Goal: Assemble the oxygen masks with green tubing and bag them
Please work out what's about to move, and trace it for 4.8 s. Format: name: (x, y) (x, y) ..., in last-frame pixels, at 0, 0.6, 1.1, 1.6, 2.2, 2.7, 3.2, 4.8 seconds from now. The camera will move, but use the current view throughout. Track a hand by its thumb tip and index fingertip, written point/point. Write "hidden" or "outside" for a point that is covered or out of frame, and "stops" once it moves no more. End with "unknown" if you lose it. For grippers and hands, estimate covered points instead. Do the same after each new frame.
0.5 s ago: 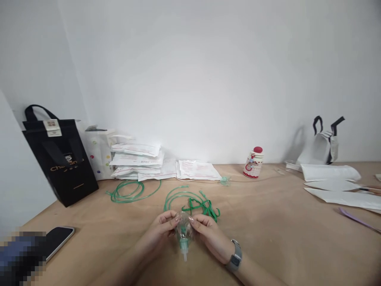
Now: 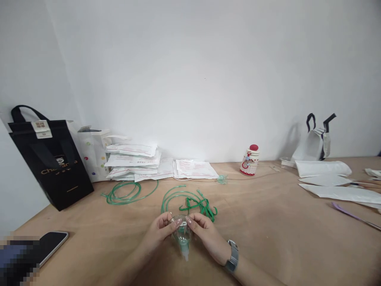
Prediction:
left hand: (179, 221)/(172, 227) (180, 222)/(176, 229) (182, 225)/(178, 233) (182, 223)/(176, 231) (183, 225)/(178, 233) (185, 228)/(180, 236) (180, 220)/(183, 224) (181, 220)/(184, 229)
right hand: (188, 217)/(189, 229) (187, 219)/(188, 229) (186, 222)/(190, 229) (187, 217)/(186, 227) (185, 219)/(189, 229) (184, 225)/(187, 231) (190, 217)/(193, 225) (189, 220)/(198, 225)

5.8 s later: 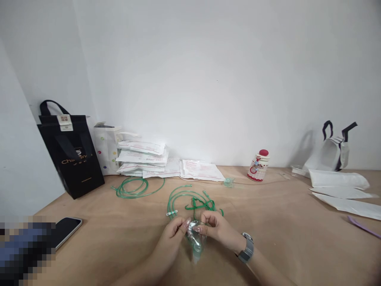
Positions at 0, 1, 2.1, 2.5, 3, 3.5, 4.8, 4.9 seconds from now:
clear oxygen mask with green connector: (195, 237) (196, 245) (194, 243) (192, 240) (191, 240) (194, 237) (197, 237) (198, 240)
right hand: (196, 229)/(207, 228) (195, 232)/(195, 229) (194, 232)/(198, 229) (197, 226)/(193, 232) (197, 222)/(194, 230) (198, 222)/(199, 228) (198, 218)/(197, 229) (199, 219)/(199, 231)

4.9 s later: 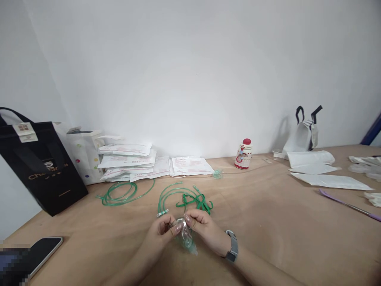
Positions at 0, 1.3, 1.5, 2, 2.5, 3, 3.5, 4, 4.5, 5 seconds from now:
clear oxygen mask with green connector: (186, 236) (188, 241) (189, 244) (189, 242) (186, 240) (186, 237) (186, 232) (181, 233) (144, 199) (139, 191)
silver metal nose clip strip: (182, 222) (184, 228) (185, 230) (187, 232) (184, 226) (182, 224) (181, 223) (177, 223) (184, 233) (184, 230)
left hand: (182, 223)/(174, 231) (186, 229)/(175, 237) (187, 233)/(179, 239) (191, 234)/(182, 239) (187, 232)/(178, 237) (185, 228)/(174, 235) (189, 235)/(184, 229) (184, 228)/(178, 225) (151, 198)/(142, 199) (181, 227)/(178, 231)
right hand: (185, 216)/(187, 228) (186, 219)/(189, 229) (187, 221)/(191, 230) (188, 223)/(194, 237) (187, 217)/(189, 229) (186, 216)/(187, 226) (187, 212)/(187, 221) (182, 219)/(184, 219) (184, 224)/(184, 215) (183, 220)/(186, 220)

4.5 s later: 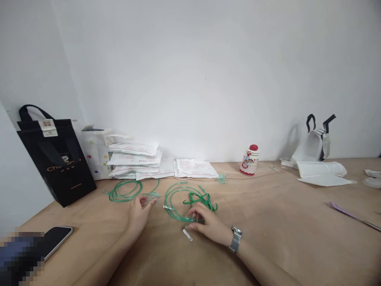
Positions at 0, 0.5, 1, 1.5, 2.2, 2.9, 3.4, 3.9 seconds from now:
clear oxygen mask with green connector: (149, 198) (146, 189) (146, 189) (146, 189) (146, 189) (144, 188) (154, 192) (180, 208)
silver metal nose clip strip: (188, 234) (188, 231) (188, 228) (183, 223) (184, 223) (182, 222) (180, 222) (187, 214)
left hand: (156, 197)/(148, 198) (185, 228)/(181, 231) (193, 229)/(192, 241) (182, 221)/(180, 235) (183, 221)/(179, 235) (151, 194)/(146, 183) (155, 196)/(154, 192) (178, 223)/(177, 205)
right hand: (188, 225)/(188, 216) (186, 221)/(189, 221) (186, 213)/(191, 218) (186, 215)/(192, 223) (186, 219)/(190, 226) (186, 224)/(186, 224) (183, 221)/(187, 224) (190, 213)/(193, 217)

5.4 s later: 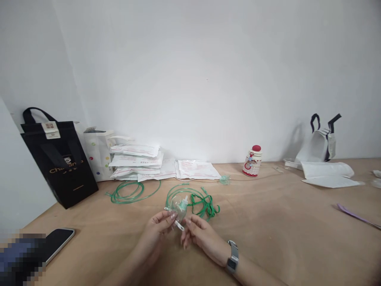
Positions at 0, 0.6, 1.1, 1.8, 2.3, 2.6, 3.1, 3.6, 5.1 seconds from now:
clear oxygen mask with green connector: (178, 212) (181, 213) (177, 209) (175, 208) (175, 208) (176, 209) (184, 215) (184, 215) (177, 229)
silver metal nose clip strip: (180, 226) (183, 228) (180, 222) (179, 221) (180, 221) (179, 221) (185, 232) (185, 223) hidden
left hand: (176, 217)/(176, 215) (177, 218)/(178, 217) (175, 216)/(175, 213) (173, 215)/(174, 213) (174, 216)/(173, 214) (173, 216)/(174, 213) (180, 221)/(181, 221) (182, 223)/(183, 219) (175, 221)/(182, 221)
right hand: (186, 222)/(184, 226) (183, 231)/(184, 228) (190, 214)/(192, 230) (192, 212)/(187, 222) (192, 212)/(187, 224) (190, 215)/(186, 227) (181, 239)/(177, 221) (187, 223)/(182, 225) (185, 235)/(176, 219)

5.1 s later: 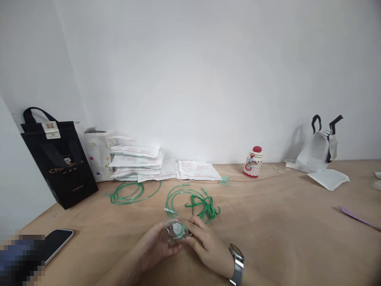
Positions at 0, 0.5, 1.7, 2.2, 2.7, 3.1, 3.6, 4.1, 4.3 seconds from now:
clear oxygen mask with green connector: (177, 230) (177, 241) (184, 234) (183, 234) (185, 237) (184, 238) (185, 240) (182, 228) (183, 231)
silver metal nose clip strip: hidden hidden hidden (185, 227) (185, 230) (184, 230) (185, 222) (192, 208) (190, 225)
left hand: (175, 223)/(182, 222) (186, 233)/(189, 231) (193, 239)/(186, 229) (191, 240)/(184, 233) (189, 235)/(184, 233) (190, 238)/(186, 235) (183, 223)/(186, 233) (179, 218)/(181, 227) (180, 219)/(183, 229)
right hand: (186, 236)/(176, 220) (188, 231)/(180, 215) (189, 226)/(190, 233) (186, 223)/(194, 234) (185, 226)/(192, 237) (185, 225)/(191, 236) (189, 218)/(187, 230) (194, 214)/(190, 214) (189, 221)/(194, 224)

